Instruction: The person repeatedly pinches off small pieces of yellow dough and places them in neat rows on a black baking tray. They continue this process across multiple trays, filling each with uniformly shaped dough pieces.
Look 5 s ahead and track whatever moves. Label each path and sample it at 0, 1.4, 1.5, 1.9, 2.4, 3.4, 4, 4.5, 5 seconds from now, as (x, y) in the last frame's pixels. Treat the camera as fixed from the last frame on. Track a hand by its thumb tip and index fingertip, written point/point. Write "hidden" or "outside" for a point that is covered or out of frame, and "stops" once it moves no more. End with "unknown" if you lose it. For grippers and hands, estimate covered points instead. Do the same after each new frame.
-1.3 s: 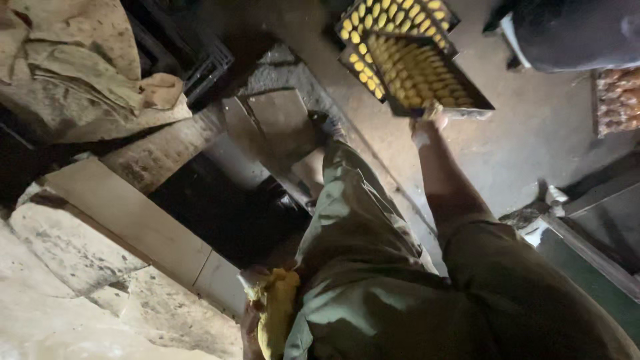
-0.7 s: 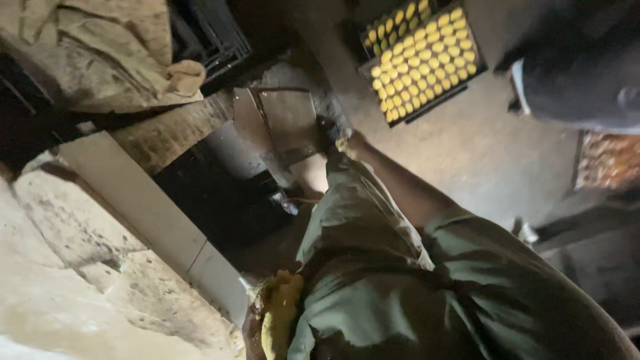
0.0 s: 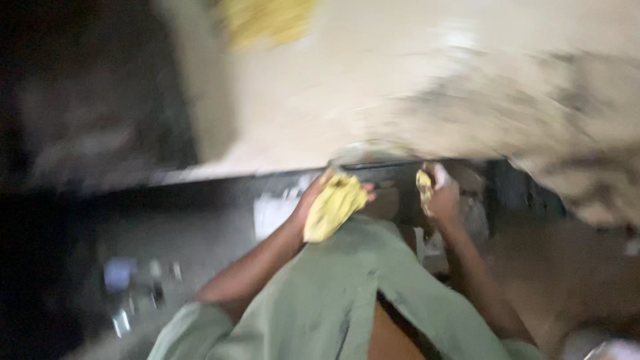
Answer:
worn black baking tray: (90, 80) (492, 35) (520, 32) (451, 95) (449, 128) (455, 94) stops
handful of yellow dough with metal shaper: (333, 205) (274, 179) (285, 176) (365, 167) (395, 172) (405, 141) (424, 152) (436, 149) (451, 139)
left hand: (329, 171)/(362, 183) (264, 153)/(290, 149) (276, 150)/(301, 147) (347, 131)/(375, 135) (369, 138)/(407, 145) (397, 108)/(411, 117) (414, 110)/(431, 121) (427, 109)/(446, 115) (445, 105)/(460, 113)

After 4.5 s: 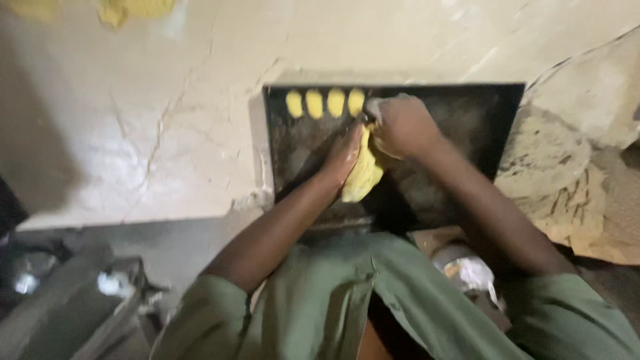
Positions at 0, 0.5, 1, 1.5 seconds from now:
handful of yellow dough with metal shaper: (362, 168) (381, 155) (402, 152) (415, 168)
left hand: (360, 117)/(380, 123) (382, 111)/(397, 120) (401, 107)/(415, 113) (417, 118)/(430, 126)
right hand: (379, 125)/(380, 116) (400, 128)/(400, 123) (419, 124)/(420, 113) (430, 126)/(433, 119)

